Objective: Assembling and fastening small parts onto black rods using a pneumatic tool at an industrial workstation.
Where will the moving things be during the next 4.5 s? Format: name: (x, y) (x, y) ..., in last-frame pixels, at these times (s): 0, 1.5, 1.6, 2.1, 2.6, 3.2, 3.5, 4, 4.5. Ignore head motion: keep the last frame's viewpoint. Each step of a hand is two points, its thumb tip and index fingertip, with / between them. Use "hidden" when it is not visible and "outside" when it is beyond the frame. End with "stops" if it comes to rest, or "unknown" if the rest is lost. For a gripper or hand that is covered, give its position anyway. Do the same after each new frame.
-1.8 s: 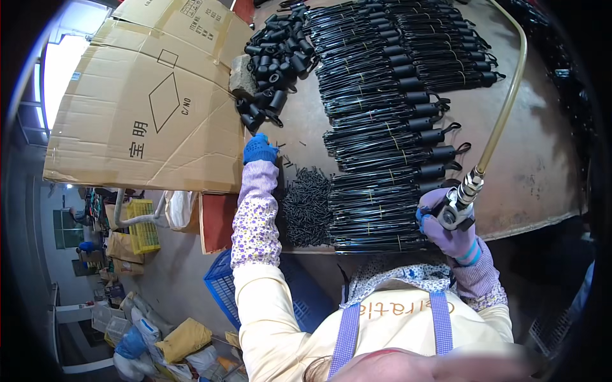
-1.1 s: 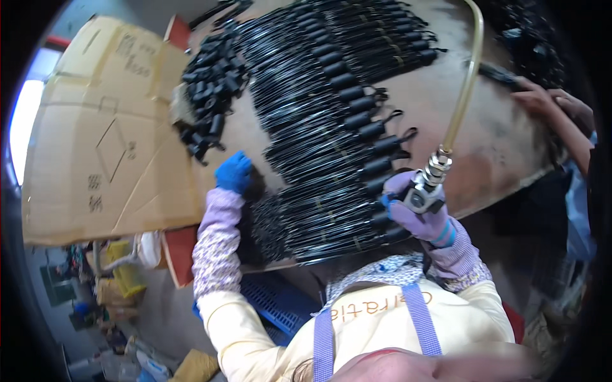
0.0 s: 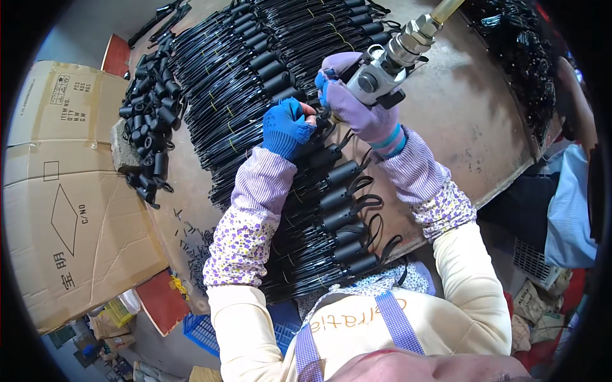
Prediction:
silver pneumatic screwdriver: (366, 84) (337, 74) (335, 75) (343, 75) (358, 92) (354, 98) (345, 99) (345, 97) (398, 111)
left hand: (310, 121)/(310, 118) (315, 132)/(314, 127) (316, 132)/(315, 127) (320, 129)/(319, 122) (322, 142)/(324, 129) (316, 147)/(317, 135) (319, 147)/(319, 136) (319, 139)/(318, 130) (338, 147)/(343, 135)
right hand: (329, 91)/(327, 68) (305, 85)/(307, 66) (305, 88)/(306, 67) (310, 84)/(309, 67) (315, 102)/(315, 77) (316, 103)/(311, 83) (309, 109)/(305, 91) (311, 107)/(309, 89) (354, 107)/(351, 92)

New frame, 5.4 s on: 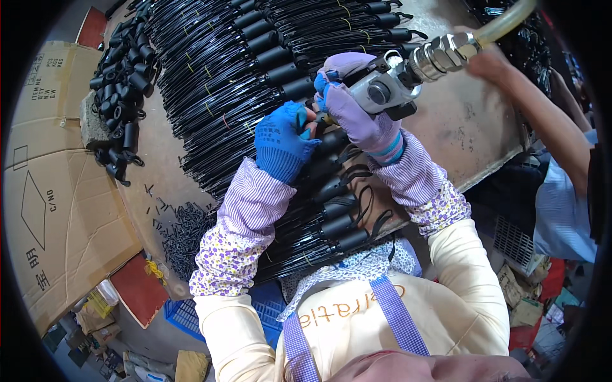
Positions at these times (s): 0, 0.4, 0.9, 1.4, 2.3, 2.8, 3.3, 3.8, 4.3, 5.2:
silver pneumatic screwdriver: (373, 95) (373, 94) (381, 97) (378, 87) (407, 116) (400, 116) (399, 121) (394, 119) (390, 123) (391, 135)
left hand: (314, 127)/(316, 114) (317, 125)/(314, 117) (321, 125)/(318, 120) (325, 126)/(325, 116) (337, 133)/(340, 124) (333, 138)/(338, 128) (328, 136)/(327, 130) (329, 136)/(330, 128) (326, 154)/(330, 144) (329, 168)/(327, 156)
right hand: (327, 88)/(322, 74) (327, 87)/(322, 78) (330, 85)/(326, 85) (333, 84)/(332, 69) (364, 100)/(352, 85) (356, 102)/(346, 91) (350, 105)/(351, 110) (353, 103)/(348, 105) (352, 104)/(347, 96) (342, 131)/(331, 116)

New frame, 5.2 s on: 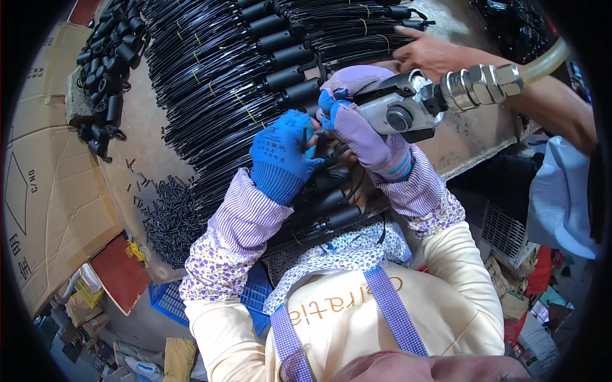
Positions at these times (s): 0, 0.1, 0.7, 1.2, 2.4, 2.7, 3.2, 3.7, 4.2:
silver pneumatic screwdriver: (385, 115) (384, 113) (396, 116) (397, 118) (377, 126) (373, 132) (378, 108) (368, 104) (390, 144)
left hand: (318, 146)/(317, 134) (317, 143)/(314, 132) (329, 138)/(323, 131) (341, 138)/(335, 131) (307, 160)/(312, 134) (308, 152)/(309, 139) (320, 146)/(319, 138) (314, 140)/(316, 130) (318, 154)/(323, 142)
right hand: (334, 107)/(322, 93) (334, 106)/(323, 95) (339, 104)/(335, 97) (355, 110)/(351, 101) (324, 118)/(312, 116) (328, 117)/(321, 107) (334, 107)/(333, 85) (327, 108)/(328, 85) (346, 129)/(343, 112)

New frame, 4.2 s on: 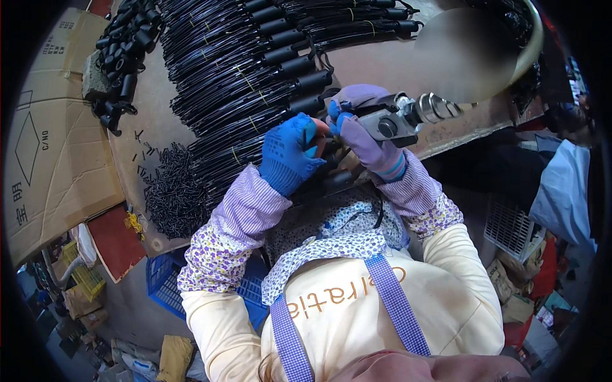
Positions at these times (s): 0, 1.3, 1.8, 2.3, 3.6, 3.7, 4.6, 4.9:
silver pneumatic screwdriver: (382, 126) (382, 130) (385, 121) (400, 129) (404, 130) (399, 130) (398, 143) (395, 138)
left hand: (321, 144)/(325, 133) (324, 146)/(320, 144) (331, 138)/(328, 134) (324, 147)/(325, 138) (322, 142)/(321, 132) (323, 141)/(322, 132) (331, 136)/(330, 128) (331, 133)/(331, 125)
right hand: (343, 115)/(340, 101) (340, 123)/(340, 105) (347, 115)/(343, 104) (352, 126)/(352, 99) (358, 126)/(357, 103) (358, 123)/(351, 107) (353, 134)/(350, 118) (352, 128)/(350, 115)

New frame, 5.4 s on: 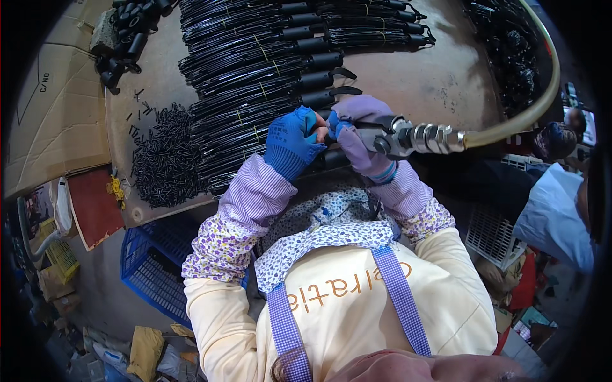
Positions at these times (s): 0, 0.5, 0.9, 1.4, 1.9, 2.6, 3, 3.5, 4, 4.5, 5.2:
silver pneumatic screwdriver: (377, 139) (410, 152) (396, 147) (388, 153) (381, 158) (407, 53) (387, 1) (393, 3) stops
bunch of black umbrella frames: (259, 145) (259, 145) (259, 145) (259, 145) (259, 145) (259, 145) (259, 145) (259, 145) (268, 101) (281, 100) (296, 124)
left hand: (323, 135)/(320, 129) (324, 158)/(327, 143) (319, 153)/(327, 143) (305, 161)/(305, 146) (316, 168)/(318, 146) (322, 163)/(321, 149) (332, 174)/(330, 160) (296, 204)/(293, 187) (265, 144)/(264, 133) (291, 144)/(278, 121) (303, 152)/(308, 143)
right hand: (339, 130)/(340, 114) (354, 141)/(362, 113) (333, 140)/(340, 113) (330, 145)/(337, 117) (341, 143)/(343, 127) (383, 48)/(377, 36) (380, 8)/outside (308, 123)/(296, 87) (292, 108)/(292, 66) (314, 106)/(315, 77) (341, 128)/(326, 131)

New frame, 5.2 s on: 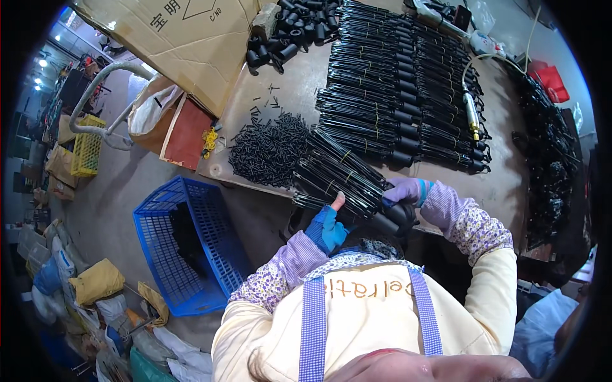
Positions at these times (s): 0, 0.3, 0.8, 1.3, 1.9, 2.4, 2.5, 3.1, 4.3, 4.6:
bunch of black umbrella frames: (352, 183) (353, 188) (362, 129) (357, 157) (313, 227) (286, 240) (292, 239) (259, 252) (284, 276) (289, 277)
row of black umbrella frames: (371, 97) (371, 97) (371, 97) (371, 97) (371, 97) (371, 97) (371, 97) (303, 192) (315, 201) (321, 204)
left hand: (344, 211)/(351, 206) (349, 209)/(359, 204) (349, 177)/(352, 164) (330, 215)/(333, 219) (299, 259)/(304, 255) (256, 242)/(274, 239) (262, 244)/(280, 242) (232, 254)/(251, 251) (263, 272)/(274, 267) (268, 273)/(279, 267)
right hand: (387, 203)/(373, 201) (383, 218)/(368, 212) (391, 157)/(376, 151) (380, 163)/(382, 119) (323, 252)/(336, 198) (289, 248)/(303, 216) (306, 237)/(319, 209) (268, 235)/(293, 202) (320, 191)/(341, 153) (314, 200)/(339, 167)

